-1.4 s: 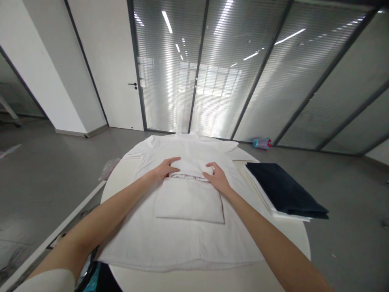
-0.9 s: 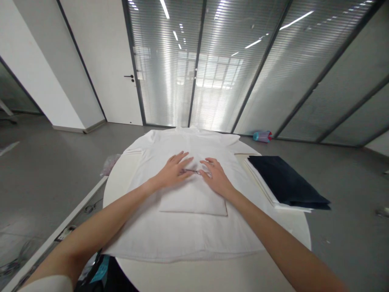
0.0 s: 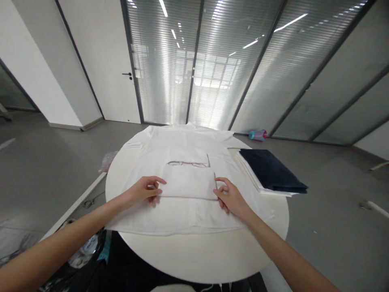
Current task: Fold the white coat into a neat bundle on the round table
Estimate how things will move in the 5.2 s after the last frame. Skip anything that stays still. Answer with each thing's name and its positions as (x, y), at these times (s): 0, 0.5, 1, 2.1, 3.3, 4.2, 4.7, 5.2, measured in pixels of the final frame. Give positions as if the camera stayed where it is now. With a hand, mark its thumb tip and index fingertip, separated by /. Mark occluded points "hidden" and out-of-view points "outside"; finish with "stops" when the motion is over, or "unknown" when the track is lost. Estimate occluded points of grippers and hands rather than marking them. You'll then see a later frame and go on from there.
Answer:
folded white coat: (188, 177) (188, 178) (188, 176) (188, 185) (188, 181) (189, 181) (188, 183) (243, 158)
left hand: (165, 192)/(166, 186) (189, 164)/(191, 155) (176, 147)/(174, 143) (161, 194)/(171, 188) (159, 172)/(170, 169) (182, 179)/(182, 165) (165, 186)/(168, 165) (219, 150)/(213, 128)
right hand: (213, 189)/(214, 183) (193, 163)/(192, 153) (199, 151)/(198, 146) (211, 201)/(200, 191) (217, 176)/(203, 169) (199, 181)/(199, 169) (205, 177)/(210, 168) (269, 165)/(275, 155)

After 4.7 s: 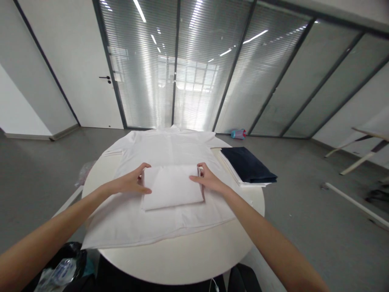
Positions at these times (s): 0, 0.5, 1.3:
folded white coat: (173, 186) (221, 156) (249, 159)
left hand: (150, 191)/(152, 170) (199, 151)/(194, 130) (221, 146)/(221, 146)
right hand: (190, 178)/(194, 168) (242, 160)/(248, 151) (271, 161)/(268, 164)

